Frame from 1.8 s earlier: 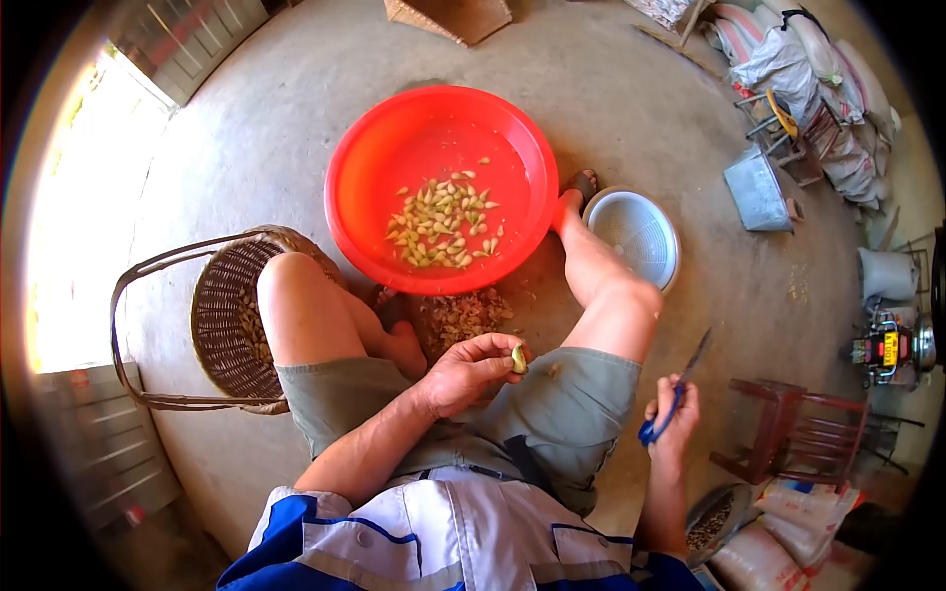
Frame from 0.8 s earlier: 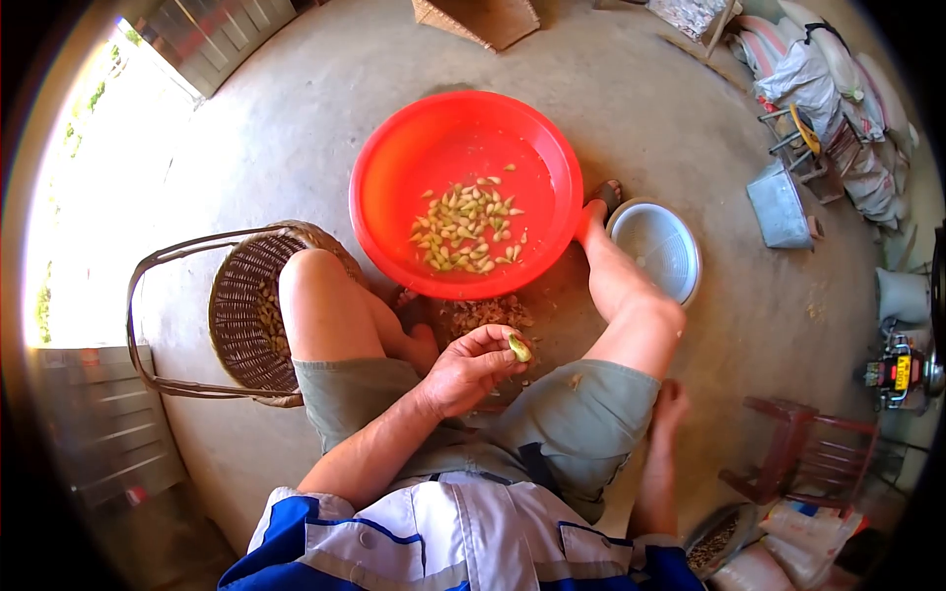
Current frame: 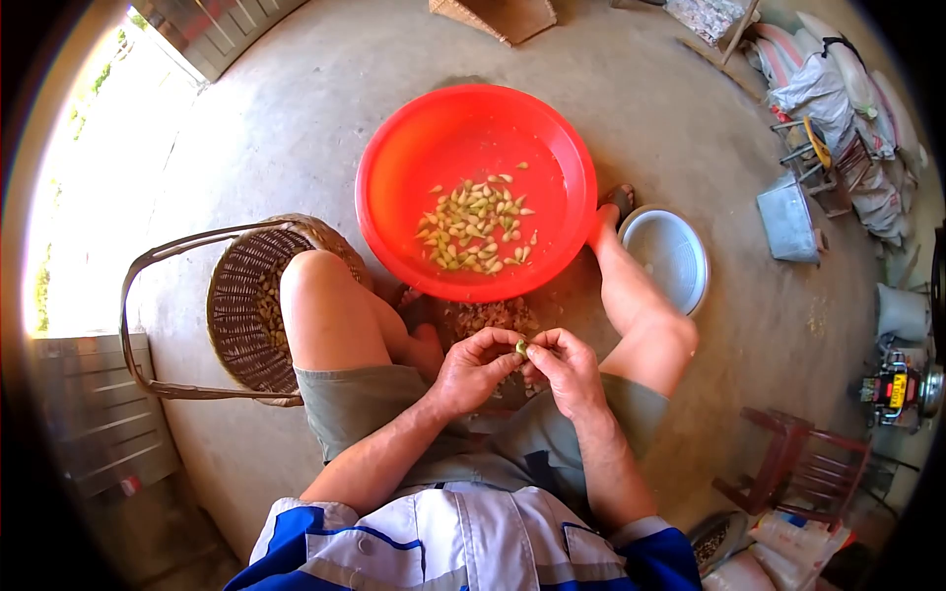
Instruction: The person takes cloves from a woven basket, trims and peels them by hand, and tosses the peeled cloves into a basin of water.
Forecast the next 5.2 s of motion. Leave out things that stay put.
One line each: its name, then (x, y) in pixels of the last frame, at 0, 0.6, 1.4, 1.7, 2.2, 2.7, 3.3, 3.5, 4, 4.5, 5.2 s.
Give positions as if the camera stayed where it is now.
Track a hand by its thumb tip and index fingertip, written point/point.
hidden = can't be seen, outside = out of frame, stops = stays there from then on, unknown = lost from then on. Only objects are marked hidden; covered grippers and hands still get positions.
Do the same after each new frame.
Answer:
left hand: (517, 355)/(520, 343) (515, 356)/(517, 341) (514, 356)/(512, 340) (505, 343)/(506, 329) (512, 352)/(512, 336) stops

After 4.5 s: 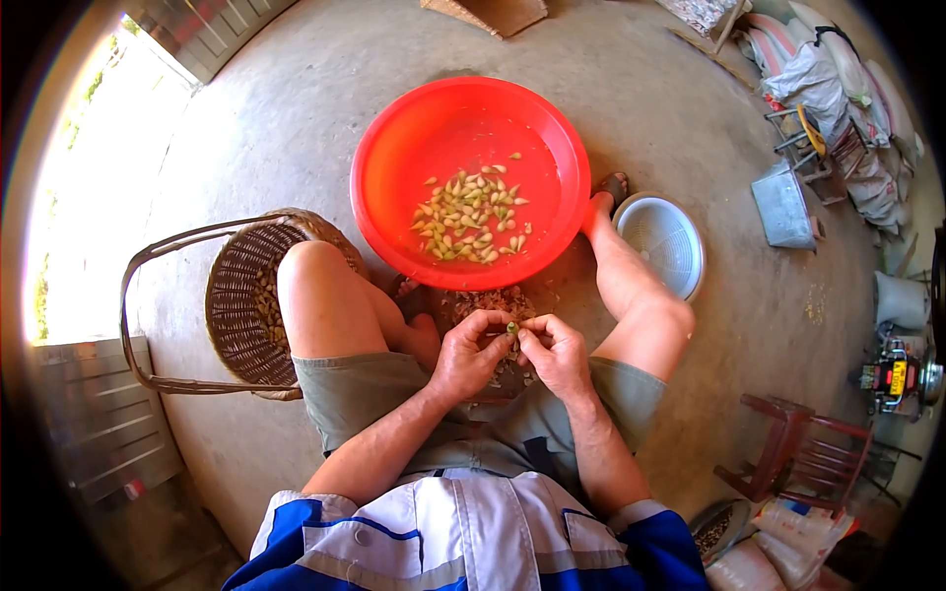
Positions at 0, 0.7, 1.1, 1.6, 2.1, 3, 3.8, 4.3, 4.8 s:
left hand: (510, 337)/(509, 323) (508, 340)/(507, 324) (514, 342)/(514, 327) (508, 336)/(505, 320) (514, 345)/(511, 333) (502, 327)/(507, 316) (471, 303)/(467, 269) (276, 297)/(274, 294) (332, 322)/(332, 319)
right hand: (523, 331)/(523, 332) (520, 329)/(523, 331) (528, 332)/(530, 336) (529, 333)/(527, 334) (527, 335)/(526, 332) (528, 328)/(526, 325) (502, 359)/(502, 356) (488, 370)/(485, 363) (497, 368)/(497, 365)

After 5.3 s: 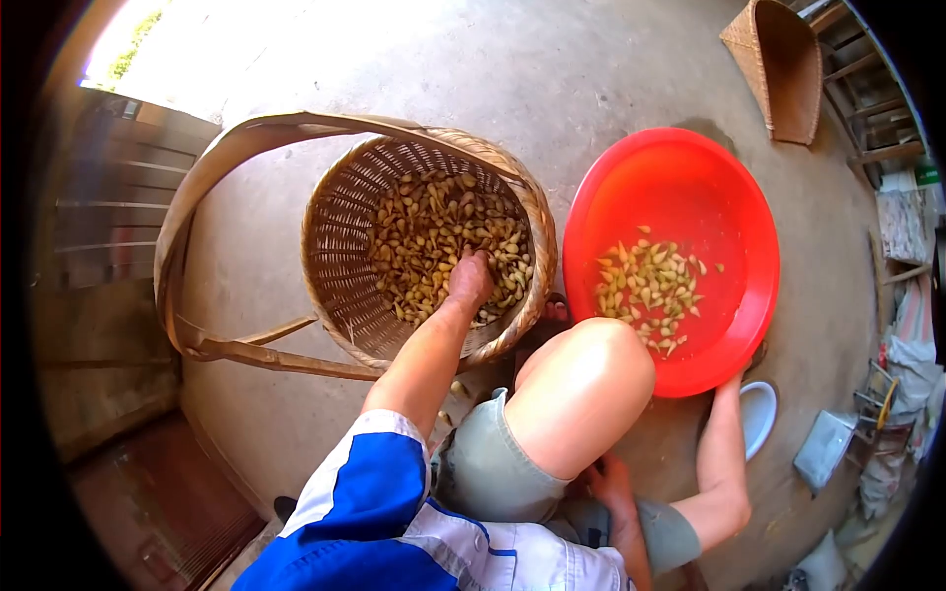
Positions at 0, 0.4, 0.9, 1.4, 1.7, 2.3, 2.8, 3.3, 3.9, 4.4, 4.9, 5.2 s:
left hand: (485, 274)/(483, 255) (491, 265)/(487, 260) (645, 494)/(660, 478) (654, 495)/(659, 486) (658, 487)/(660, 480) (657, 488)/(661, 480) unknown
right hand: (587, 462)/(589, 457) (591, 462)/(592, 455) (631, 498)/(632, 490) (669, 497)/(670, 489) (669, 490)/(672, 484) (669, 490)/(671, 485) (671, 492)/(671, 488) (667, 490)/(668, 482) (663, 487)/(663, 485) (666, 489)/(664, 491) (659, 479)/(659, 478) (667, 486)/(666, 481)

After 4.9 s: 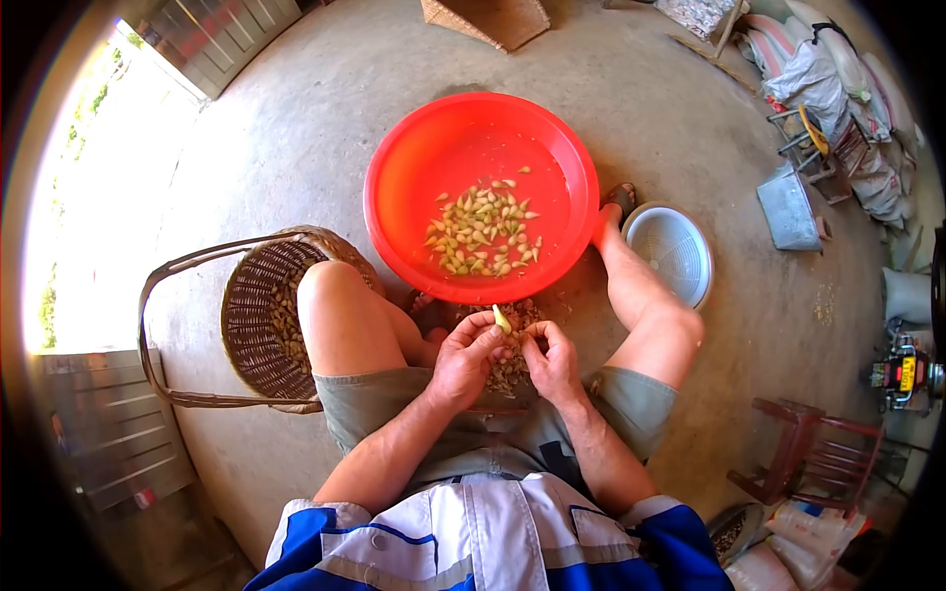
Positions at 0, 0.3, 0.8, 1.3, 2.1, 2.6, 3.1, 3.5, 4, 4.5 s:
pale green clove: (501, 321) (507, 328) (517, 335) (516, 338) (507, 334) (489, 319) (509, 334) stops
left hand: (493, 329)/(499, 319) (499, 334)/(504, 325) (510, 341)/(513, 334) (513, 343)/(515, 334) (496, 333)/(505, 327) (480, 324)/(486, 313) (499, 335)/(505, 327) (505, 341)/(509, 333) (496, 335)/(506, 324) (501, 337)/(506, 325)

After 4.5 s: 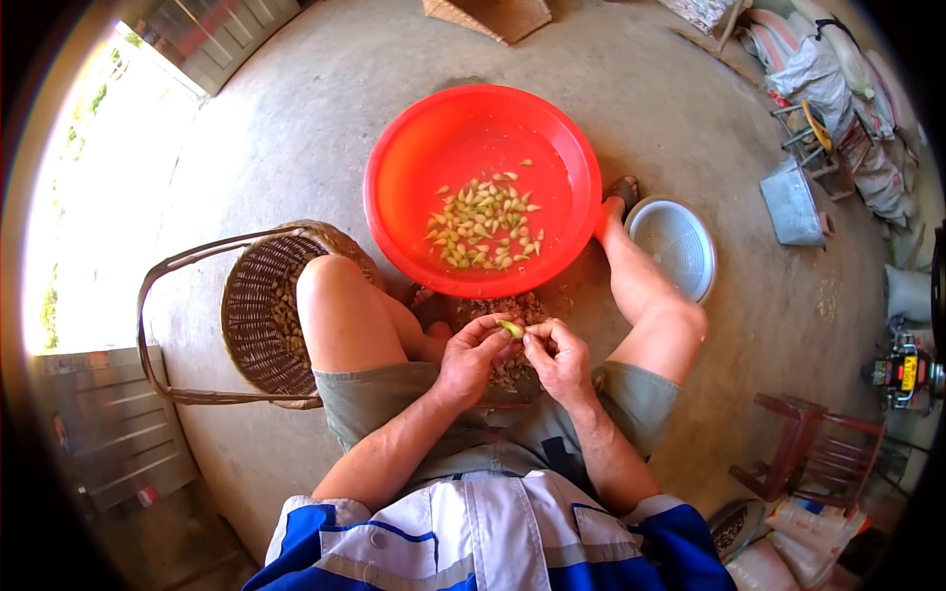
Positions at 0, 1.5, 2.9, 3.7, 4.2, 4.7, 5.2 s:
left hand: (502, 332)/(507, 319) (518, 346)/(515, 330) (518, 348)/(513, 332) (497, 328)/(497, 319) (499, 330)/(502, 323) (501, 331)/(513, 332) (492, 321)/(501, 323)

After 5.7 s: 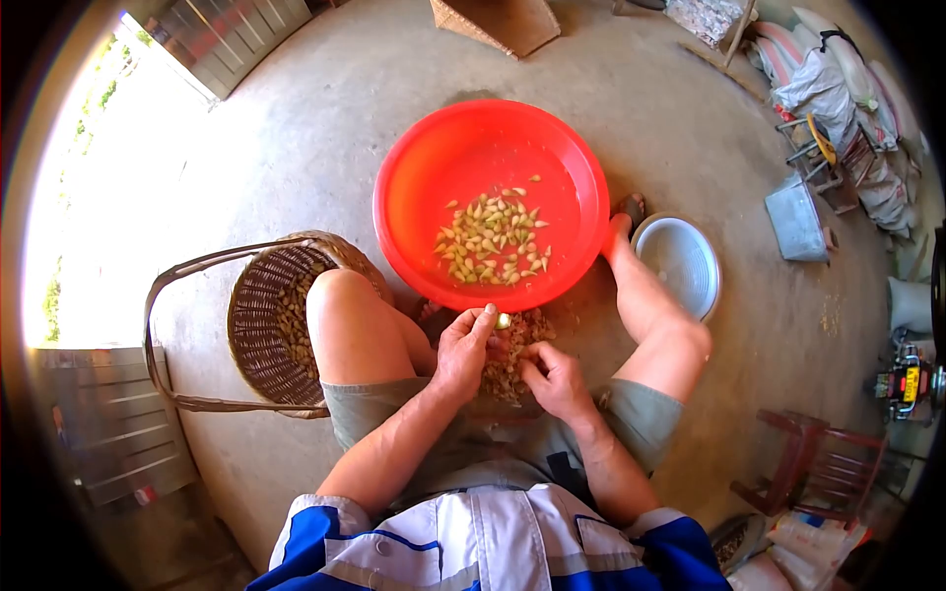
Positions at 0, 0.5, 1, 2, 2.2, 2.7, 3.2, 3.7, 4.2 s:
pale green clove: (504, 319) (529, 351) (525, 343) hidden hidden hidden hidden hidden hidden
left hand: (489, 307)/(497, 318) (523, 345)/(523, 344) (513, 334)/(521, 337) (274, 289)/(273, 280) (316, 313)/(315, 309) (363, 334)/(363, 328) (385, 332)/(380, 326) (377, 324)/(378, 323) (302, 297)/(304, 282)
right hand: (522, 363)/(525, 360) (536, 357)/(533, 355) (541, 350)/(537, 350) (504, 395)/(498, 394) (501, 403)/(497, 400) (491, 395)/(490, 390) (486, 392)/(486, 385) (498, 392)/(499, 388) (499, 383)/(500, 376)

